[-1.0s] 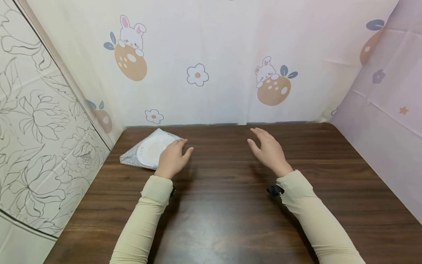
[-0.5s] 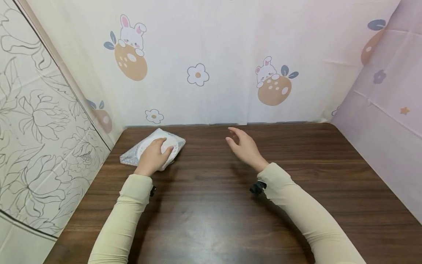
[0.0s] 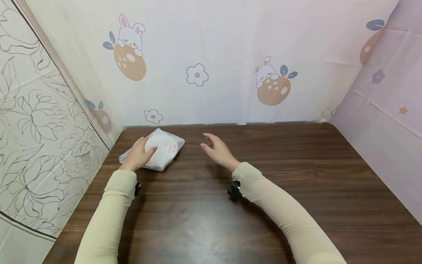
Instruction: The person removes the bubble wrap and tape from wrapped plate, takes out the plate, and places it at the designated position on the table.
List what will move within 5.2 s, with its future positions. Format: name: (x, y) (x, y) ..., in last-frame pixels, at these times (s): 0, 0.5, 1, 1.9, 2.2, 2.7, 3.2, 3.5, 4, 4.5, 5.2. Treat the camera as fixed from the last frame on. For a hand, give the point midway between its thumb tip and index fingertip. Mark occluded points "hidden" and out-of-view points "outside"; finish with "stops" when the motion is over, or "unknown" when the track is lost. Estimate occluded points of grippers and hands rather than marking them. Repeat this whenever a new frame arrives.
white patterned plate: (160, 150) (160, 150) (159, 150) (162, 150) (166, 150) (172, 151) (179, 152) (184, 153) (191, 153) (198, 155) (209, 156)
bubble wrap sheet: (157, 150) (158, 149) (157, 150) (160, 150) (164, 150) (170, 151) (177, 152) (183, 153) (190, 153) (197, 155) (207, 157)
left hand: (157, 142) (150, 144) (149, 147) (153, 149) (156, 150) (162, 151) (169, 151) (174, 152) unknown
right hand: (208, 139) (192, 146) (184, 151) (183, 152) (187, 150) (195, 151) (204, 152) (210, 153) (217, 154) (225, 156) (235, 159)

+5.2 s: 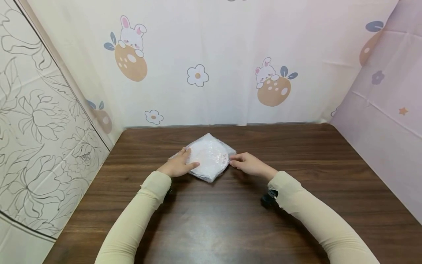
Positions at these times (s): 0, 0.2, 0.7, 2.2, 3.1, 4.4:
white patterned plate: (210, 157) (212, 158) (218, 159) (227, 163) stops
bubble wrap sheet: (208, 157) (210, 158) (216, 159) (224, 163) stops
left hand: (200, 156) (202, 156) (208, 157) (218, 160) (221, 165) unknown
right hand: (236, 160) (238, 161) (244, 163) (255, 167) (244, 182) (245, 183)

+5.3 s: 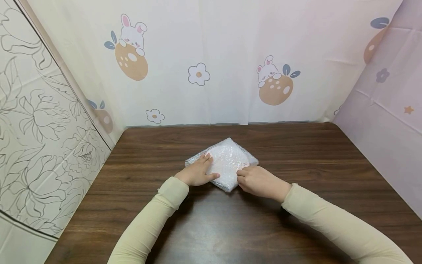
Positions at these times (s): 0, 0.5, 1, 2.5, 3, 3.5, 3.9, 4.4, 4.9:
right hand: (249, 185) (250, 185) (249, 184) (249, 180) (249, 177) (249, 169) (248, 170) (250, 173) (252, 172)

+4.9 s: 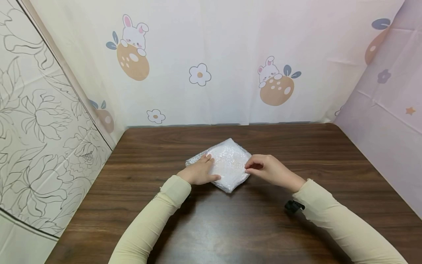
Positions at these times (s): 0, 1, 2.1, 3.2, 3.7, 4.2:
bubble wrap sheet: (226, 164) (225, 164) (225, 164) (223, 161) (219, 158) (216, 157)
left hand: (223, 168) (223, 168) (223, 164) (218, 149) (209, 142) (202, 136)
right hand: (252, 172) (251, 160) unknown

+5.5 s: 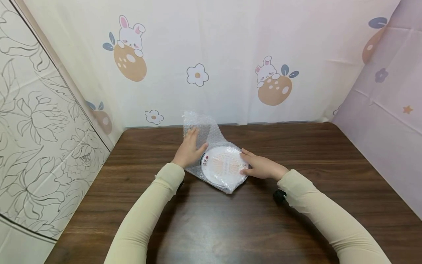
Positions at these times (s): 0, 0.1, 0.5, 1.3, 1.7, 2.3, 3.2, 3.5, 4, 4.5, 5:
left hand: (209, 137) (210, 138) (208, 143) (208, 147) (209, 147) (213, 162) (214, 165) (214, 165) unknown

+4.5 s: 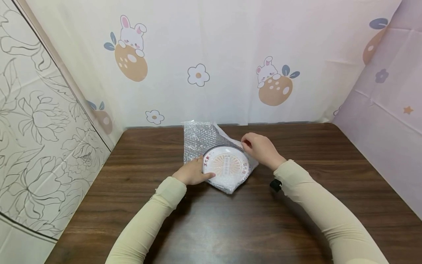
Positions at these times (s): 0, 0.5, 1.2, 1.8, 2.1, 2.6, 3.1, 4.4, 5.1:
right hand: (249, 143) (258, 136) (270, 137) (272, 144) (275, 148) (273, 138) (252, 138) (247, 139) (232, 155)

